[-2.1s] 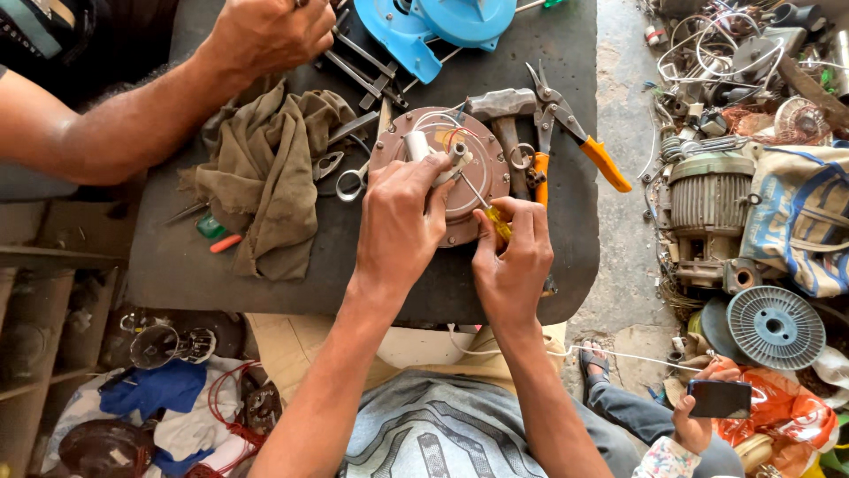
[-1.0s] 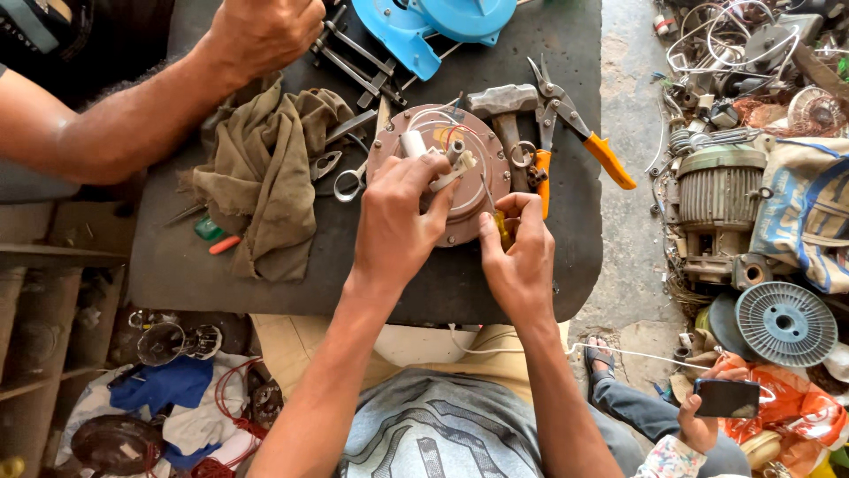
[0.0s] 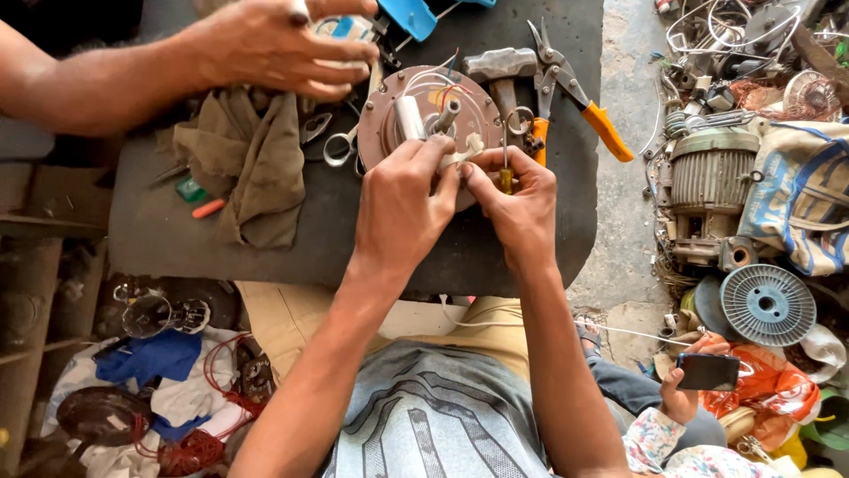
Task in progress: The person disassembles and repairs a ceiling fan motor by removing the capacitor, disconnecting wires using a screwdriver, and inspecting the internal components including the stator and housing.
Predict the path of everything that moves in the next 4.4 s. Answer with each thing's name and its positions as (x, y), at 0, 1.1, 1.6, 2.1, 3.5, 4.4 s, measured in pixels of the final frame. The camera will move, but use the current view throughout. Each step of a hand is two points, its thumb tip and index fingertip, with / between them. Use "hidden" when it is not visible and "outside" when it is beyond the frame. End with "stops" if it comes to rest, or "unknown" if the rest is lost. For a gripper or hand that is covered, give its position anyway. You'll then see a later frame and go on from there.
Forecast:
small yellow-handled screwdriver: (505, 170) (490, 185) (516, 193) (544, 242) (541, 248) (525, 245)
left hand: (455, 165)/(451, 146) (451, 171)/(441, 142) (451, 193)/(446, 166) (480, 234)/(475, 222) (454, 239)/(461, 225) (480, 254)/(481, 239)
right hand: (467, 167)/(471, 164) (476, 178)/(476, 179) (494, 181)/(490, 178) (525, 230)/(521, 227) (502, 255)/(507, 235) (494, 251)/(495, 246)

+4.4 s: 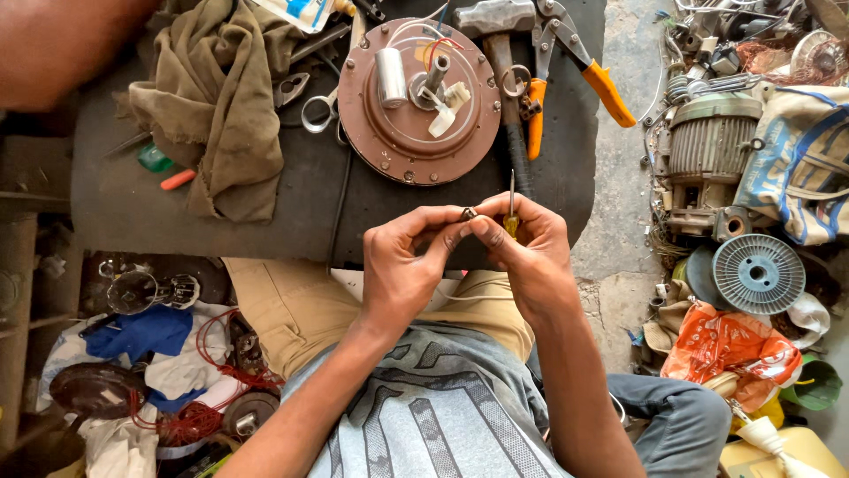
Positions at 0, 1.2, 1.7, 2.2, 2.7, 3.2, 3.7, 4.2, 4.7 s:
small yellow-handled screwdriver: (511, 216) (536, 182) (538, 169) (535, 187) (517, 180) (520, 192) (519, 203) (510, 212) (503, 198)
white plastic capacitor holder: (448, 109) (455, 106) (463, 155) (468, 170) (467, 180) (476, 180) (478, 186) (476, 189) (465, 192)
small metal screw: (470, 212) (495, 172) (488, 165) (482, 182) (475, 190) hidden hidden hidden hidden
left hand: (463, 227)/(464, 211) (464, 129)/(451, 90) (460, 172)/(461, 142) (463, 192)/(463, 161) (459, 197)/(467, 172) (464, 182)/(464, 179) (468, 183)/(469, 181) (467, 180)/(467, 180) (451, 177)/(459, 176)
right hand: (477, 224)/(478, 219) (493, 180)/(502, 165) (488, 176)/(499, 157) (482, 189)/(493, 173) (474, 193)/(494, 158) (473, 200)/(498, 165) (479, 199)/(502, 169) (479, 209)/(490, 160) (472, 205)/(468, 171)

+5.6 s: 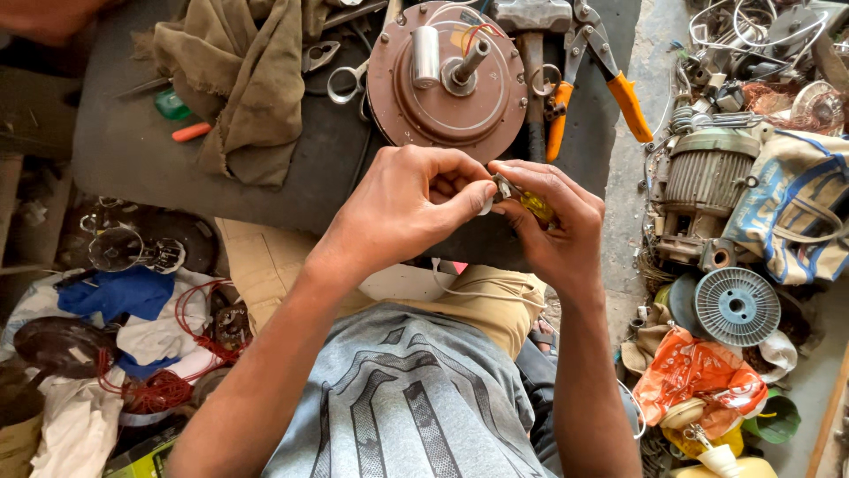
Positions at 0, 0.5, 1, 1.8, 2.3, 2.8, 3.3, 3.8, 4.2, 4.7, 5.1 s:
small yellow-handled screwdriver: (528, 200) (525, 205) (526, 204) (527, 199) (505, 191) (510, 192) (498, 197) (502, 196) (533, 188) (522, 176) (524, 139)
white plastic capacitor holder: (495, 193) (492, 191) (489, 189) (479, 188) (468, 189) (471, 188) (467, 191) (464, 191) (471, 191) (479, 182) (478, 131)
left hand: (489, 189)/(488, 182) (480, 197)/(481, 181) (482, 187)/(483, 175) (473, 198)/(474, 180) (464, 198)/(466, 183) (467, 203)/(467, 180) (465, 208)/(467, 182) (458, 210)/(472, 178) (462, 204)/(479, 174) (466, 197)/(485, 137) (480, 144)/(480, 94)
right hand: (497, 203)/(504, 167) (494, 206)/(506, 171) (498, 199)/(505, 172) (489, 196)/(511, 181) (489, 191)/(495, 183) (491, 191)/(500, 188) (483, 196)/(493, 190) (486, 200)/(483, 194) (508, 190)/(509, 175) (500, 191)/(506, 157) (497, 142)/(514, 113)

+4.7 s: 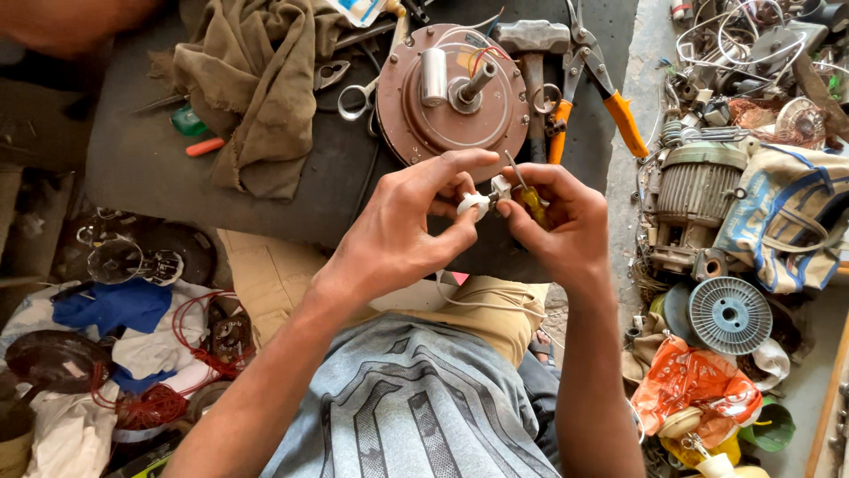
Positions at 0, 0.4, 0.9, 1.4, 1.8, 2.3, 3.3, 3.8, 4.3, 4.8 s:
small yellow-handled screwdriver: (525, 191) (528, 155) (513, 119) (515, 116) (514, 115) (513, 116) (516, 116) (517, 116) (526, 149) (528, 146)
white plastic capacitor holder: (486, 198) (484, 149) (474, 105) stops
left hand: (474, 213)/(493, 155) (488, 162)/(489, 115) (481, 122)/(470, 91) (483, 115)/(474, 87) (485, 112)/(478, 88) (486, 115)/(473, 83) (483, 115)/(474, 82) (481, 114)/(482, 71) stops
right hand: (504, 206)/(510, 172) (501, 159)/(518, 131) (489, 119)/(504, 88) (488, 112)/(502, 81) (487, 113)/(502, 83) (487, 113)/(500, 84) (489, 110)/(508, 87) (493, 114)/(510, 83) (525, 161)/(528, 133) (527, 159)/(531, 132)

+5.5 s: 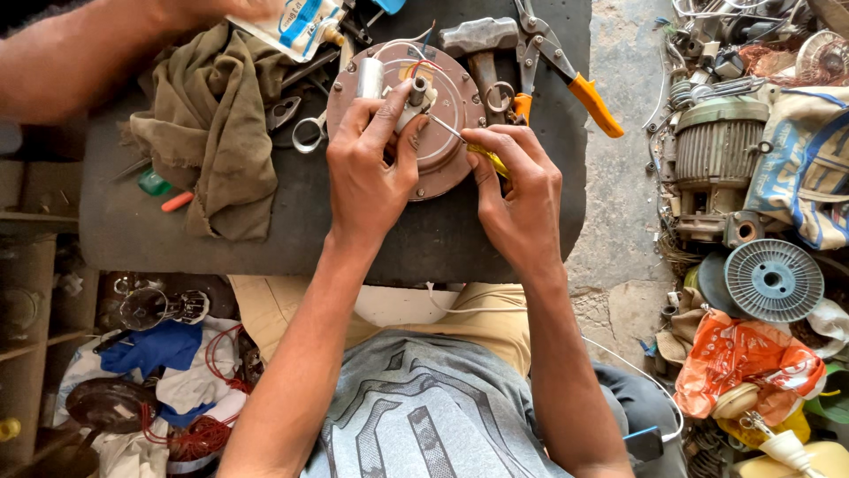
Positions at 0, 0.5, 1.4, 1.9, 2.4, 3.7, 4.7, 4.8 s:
small yellow-handled screwdriver: (470, 145) (469, 146) (460, 142) (457, 140) (453, 138) (422, 118) (466, 179) (452, 201)
white plastic capacitor holder: (413, 109) (414, 109) (412, 106) (405, 107) (398, 103) (389, 103) (384, 104) (382, 98)
left hand: (418, 123)/(410, 82) (418, 122)/(410, 81) (416, 122)/(408, 79) (412, 119)/(401, 82) (406, 117)/(394, 79) (397, 117)/(387, 70) stops
right hand: (473, 154)/(467, 129) (471, 155)/(468, 131) (454, 143)/(467, 153) (454, 139)/(466, 152) (443, 138)/(460, 154) (440, 151)/(421, 115) (443, 173)/(440, 141) (440, 206)/(433, 173)

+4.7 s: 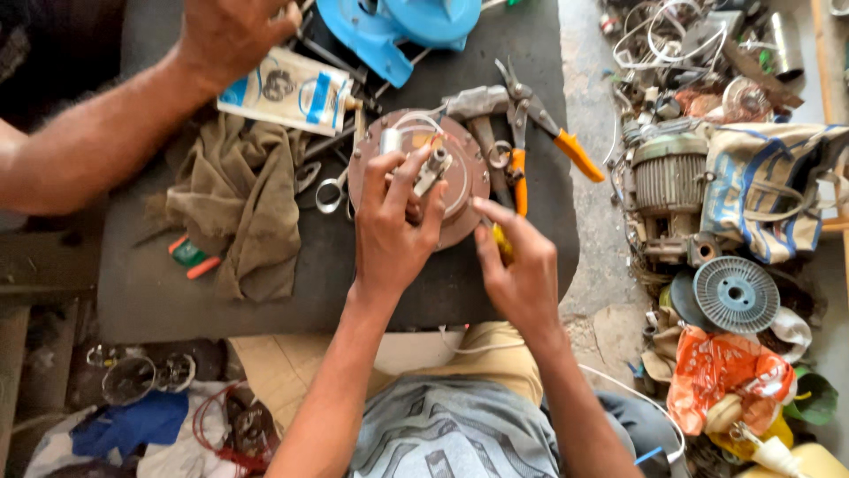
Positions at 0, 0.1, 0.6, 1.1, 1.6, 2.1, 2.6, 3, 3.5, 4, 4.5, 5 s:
small yellow-handled screwdriver: (495, 231) (482, 251) (436, 260) (447, 256) stops
long green-handled screwdriver: hidden outside outside outside (492, 14) (556, 164) (541, 289) (537, 280) (539, 279) (541, 277) (540, 265) (539, 262)
left hand: (437, 188)/(428, 151) (436, 183)/(428, 149) (396, 226)/(390, 195) (306, 230)/(304, 210) (302, 231)/(301, 216) (367, 219)/(349, 184) (447, 181)/(446, 133) (434, 192)/(447, 139) (435, 183)/(445, 143) (435, 178)/(441, 142) (435, 178)/(445, 148) (438, 180)/(448, 152)
right hand: (480, 229)/(477, 202) (478, 257)/(471, 230) (457, 271)/(452, 255) (518, 168)/(520, 158) (541, 24)/outside (601, 211)/(597, 186) (565, 348)/(561, 318) (568, 335)/(555, 310) (573, 334)/(559, 309) (566, 332)/(557, 307) (550, 325)/(556, 295) (545, 332)/(546, 304)

